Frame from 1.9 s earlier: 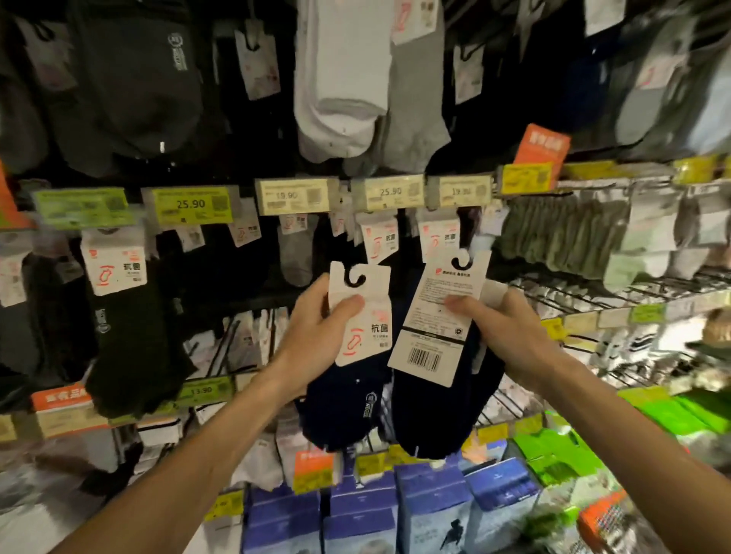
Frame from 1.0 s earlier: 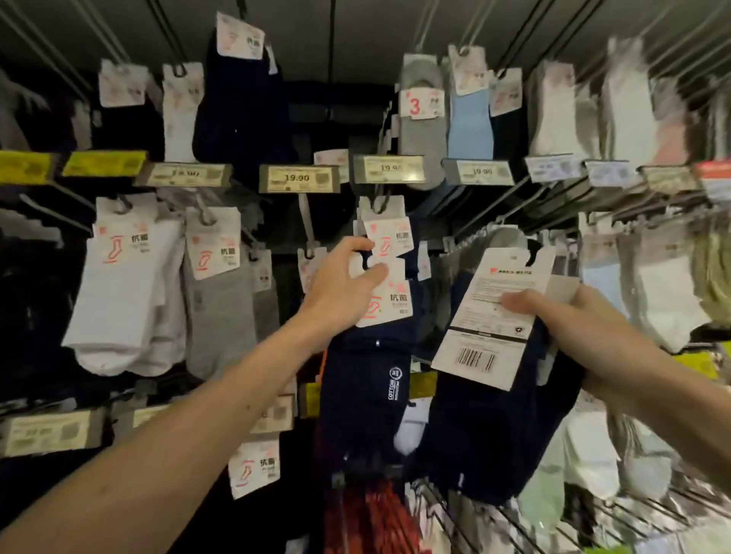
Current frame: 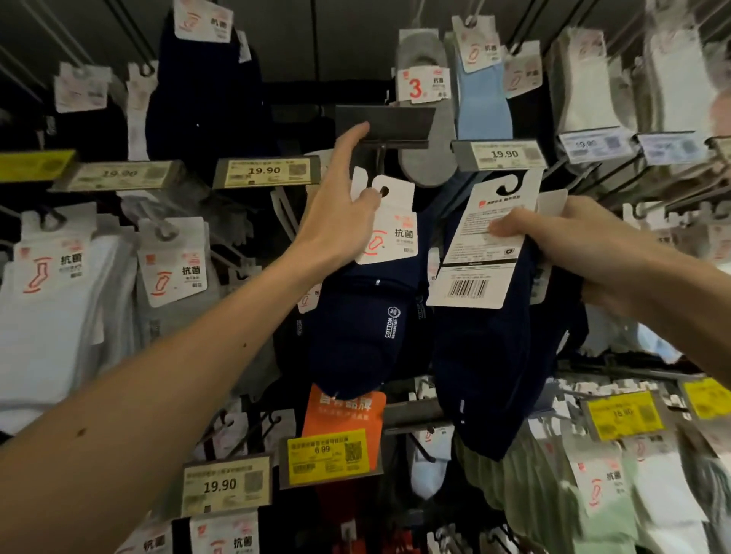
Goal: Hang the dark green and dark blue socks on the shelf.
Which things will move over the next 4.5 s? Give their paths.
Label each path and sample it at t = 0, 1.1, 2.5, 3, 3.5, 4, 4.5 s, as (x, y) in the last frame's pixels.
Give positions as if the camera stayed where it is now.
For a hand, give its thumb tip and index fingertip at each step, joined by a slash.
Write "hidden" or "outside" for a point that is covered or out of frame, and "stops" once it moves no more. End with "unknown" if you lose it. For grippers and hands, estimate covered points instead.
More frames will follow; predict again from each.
dark blue socks: (365, 291) (404, 261) hidden hidden hidden hidden hidden
dark blue socks: (554, 314) (540, 325) (343, 314) (357, 342) (388, 292) (394, 299) (396, 299)
dark blue socks: (485, 314) (476, 328) (460, 347) (511, 353) (518, 343) (513, 352) (508, 357)
pale yellow 19.90 price tag holder: (385, 123) (384, 157) (384, 157) (384, 157) (385, 136) (380, 124) (384, 157)
left hand: (365, 189)/(364, 124) (448, 246)/(449, 221) (326, 234)/(334, 235) (363, 243)/(358, 198) (372, 195)/(367, 140) (367, 205)/(350, 131) (378, 251)/(369, 213)
right hand: (488, 226)/(482, 223) (479, 242)/(471, 239) (418, 247)/(450, 242) (475, 246)/(504, 242) (477, 239)/(507, 232) (472, 251)/(498, 244) (463, 258)/(492, 249)

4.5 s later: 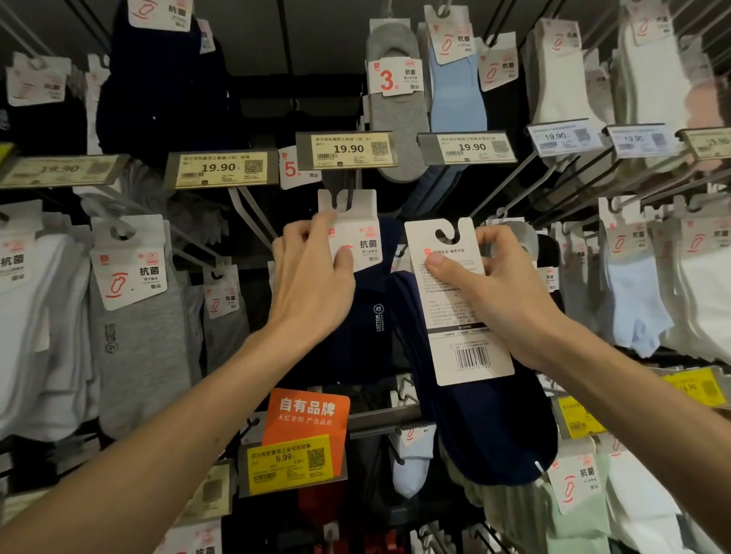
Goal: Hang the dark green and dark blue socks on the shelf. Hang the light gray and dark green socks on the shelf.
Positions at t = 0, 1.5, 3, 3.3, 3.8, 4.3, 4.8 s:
dark blue socks: (471, 356) (375, 302) (369, 295) (357, 293) (362, 302) hidden hidden
pale yellow 19.90 price tag holder: (347, 150) (347, 129) (348, 149) (348, 149) (348, 149) hidden hidden
left hand: (344, 248)/(335, 208) (333, 202)/(313, 120) (357, 272)/(336, 213) (343, 281)/(334, 230) (351, 315)/(336, 325) outside unknown
right hand: (427, 254)/(458, 244) (360, 226)/(367, 196) (371, 283)/(402, 205) (358, 292)/(388, 229) (405, 346)/(418, 329) unknown

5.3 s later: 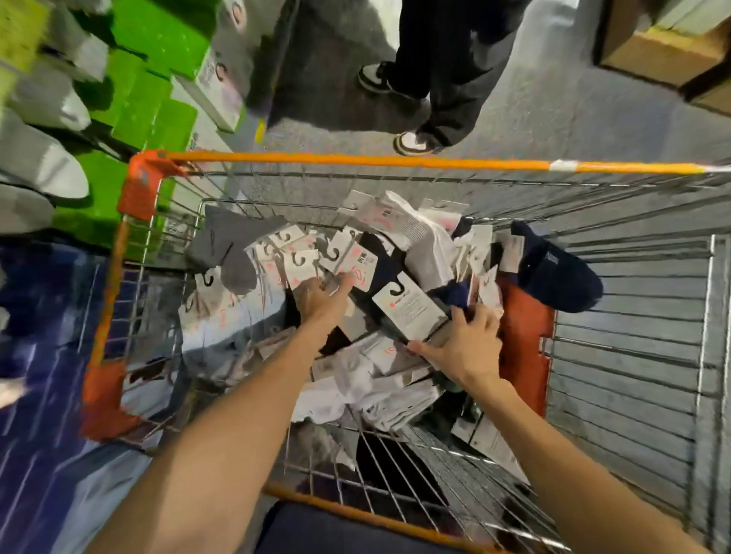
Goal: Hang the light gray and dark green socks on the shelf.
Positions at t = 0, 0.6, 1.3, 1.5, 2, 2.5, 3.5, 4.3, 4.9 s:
light gray socks: hidden hidden (247, 353) (207, 417) outside hidden hidden hidden hidden
black socks: (371, 280) (379, 276) (269, 286) (208, 346) outside hidden hidden hidden hidden
dark green socks: (420, 326) (459, 322) (344, 266) (253, 353) outside hidden hidden hidden hidden
left hand: (351, 270)/(318, 280) (382, 280)/(364, 283) (264, 290)/(238, 272) (195, 334)/(174, 315) outside unknown
right hand: (407, 345)/(450, 308) (438, 316)/(475, 303) (322, 265)/(341, 229) (211, 296)/(223, 308) outside unknown

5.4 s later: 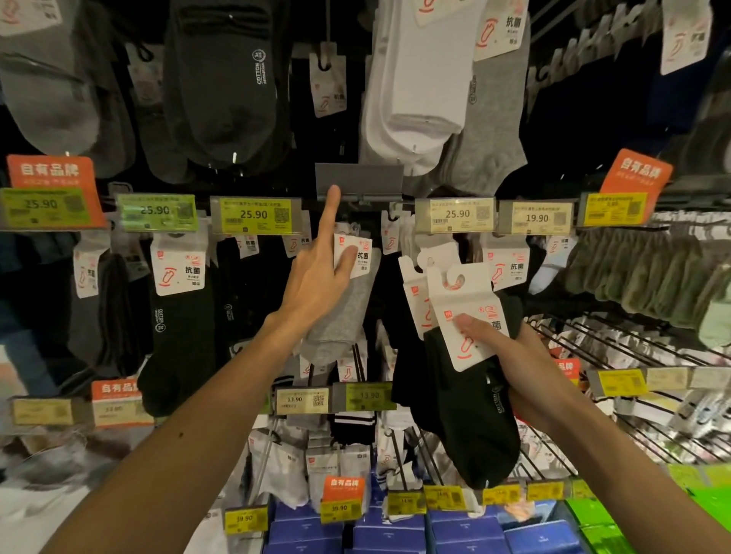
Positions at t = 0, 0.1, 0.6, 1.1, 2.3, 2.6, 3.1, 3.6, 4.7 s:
black socks: (418, 348) (416, 351) (411, 384) (355, 412) (263, 341) (264, 313) (265, 302) (274, 283) (268, 287)
dark green socks: (473, 377) (472, 382) (471, 420) (476, 410) (384, 380) (381, 374) (388, 374) (386, 372) (308, 414)
pale yellow 19.90 price tag holder: (359, 180) (359, 180) (360, 212) stops
yellow-green 25.90 price tag holder: (256, 216) (256, 216) (256, 216) (256, 216) (251, 204) (251, 185) (254, 180) (254, 179) (260, 215)
left hand: (351, 244)/(324, 184) (350, 247)/(324, 184) (397, 317)/(404, 320) (348, 328)/(363, 338) (252, 261)/(233, 216) (258, 231)/(230, 181) (257, 228)/(230, 184) (278, 246)/(226, 186) (271, 360)/(270, 352)
right hand: (462, 323)/(448, 308) (463, 328)/(449, 312) (464, 364)/(445, 357) (471, 356)/(460, 346) (383, 320)/(367, 320) (384, 311)/(365, 312) (407, 302)/(378, 319) (402, 303)/(375, 318) (296, 355)/(289, 352)

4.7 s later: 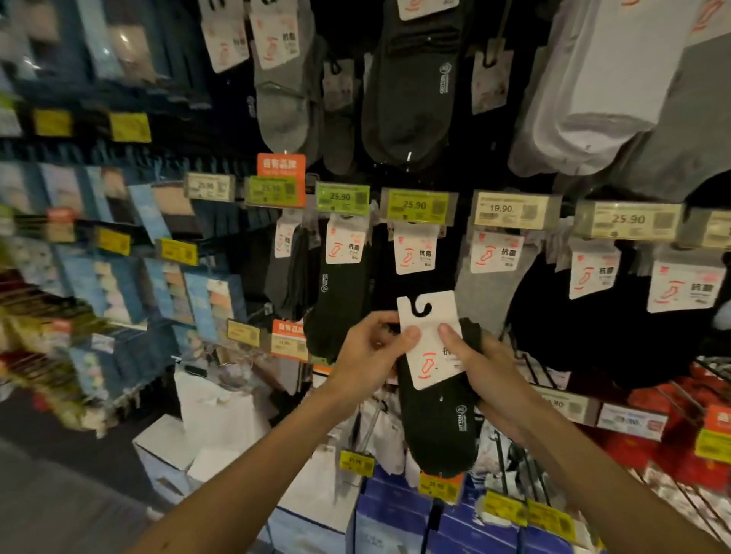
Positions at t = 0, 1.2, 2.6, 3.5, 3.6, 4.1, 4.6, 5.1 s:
dark green socks: (437, 383) (314, 282) (341, 274) (347, 271) (349, 269) (360, 265) (348, 261) (348, 261)
dark gray socks: (286, 265) (286, 265) (286, 265) (286, 265) (286, 265) (286, 265) (286, 265) (284, 294)
left hand: (412, 330)/(411, 324) (324, 232)/(316, 188) (342, 285)/(327, 241) (336, 249)/(346, 246) (345, 246)/(342, 238) (355, 245)/(351, 237) (335, 288)/(343, 280) (291, 284)/(286, 271)
right hand: (435, 330)/(427, 327) (340, 250)/(348, 231) (352, 299)/(372, 250) (373, 236)/(382, 244) (370, 241)/(387, 245) (378, 243)/(388, 240) (352, 290)/(380, 284) (295, 275)/(323, 265)

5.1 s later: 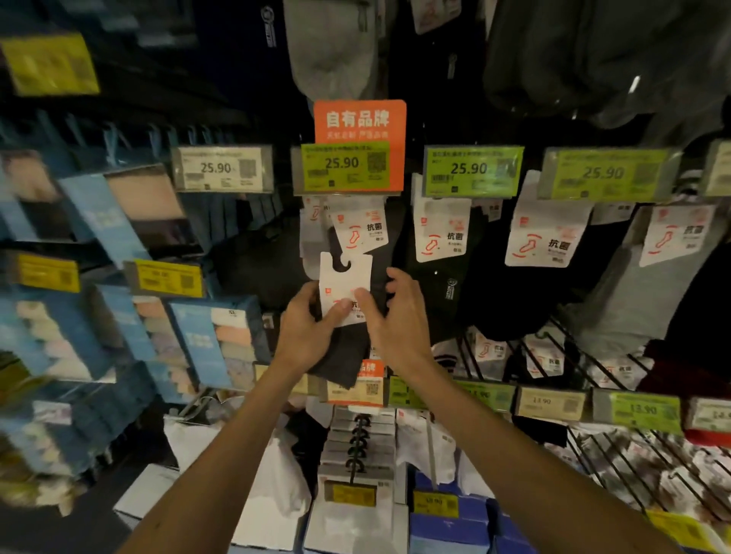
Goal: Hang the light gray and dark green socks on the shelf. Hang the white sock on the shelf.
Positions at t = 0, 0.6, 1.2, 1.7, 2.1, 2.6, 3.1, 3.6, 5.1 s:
dark gray socks: (343, 320) (344, 307) (354, 284) (350, 260) (357, 259) (362, 257) (393, 269) hidden hidden
25.90 price tag holder with orange sign: (349, 158) (349, 158) (344, 140) (346, 136) (345, 140) (343, 144) (371, 158) hidden hidden
left hand: (346, 301)/(330, 283) (348, 241)/(341, 238) (332, 194)/(307, 148) (329, 167)/(316, 145) (335, 178)/(315, 144) (338, 201)/(310, 149) (419, 273)/(376, 306) outside outside
right hand: (358, 290)/(386, 269) (357, 248)/(367, 262) (361, 203)/(365, 213) (359, 173)/(362, 179) (365, 179)/(369, 185) (372, 199)/(377, 197) (504, 352)/(523, 353) outside outside

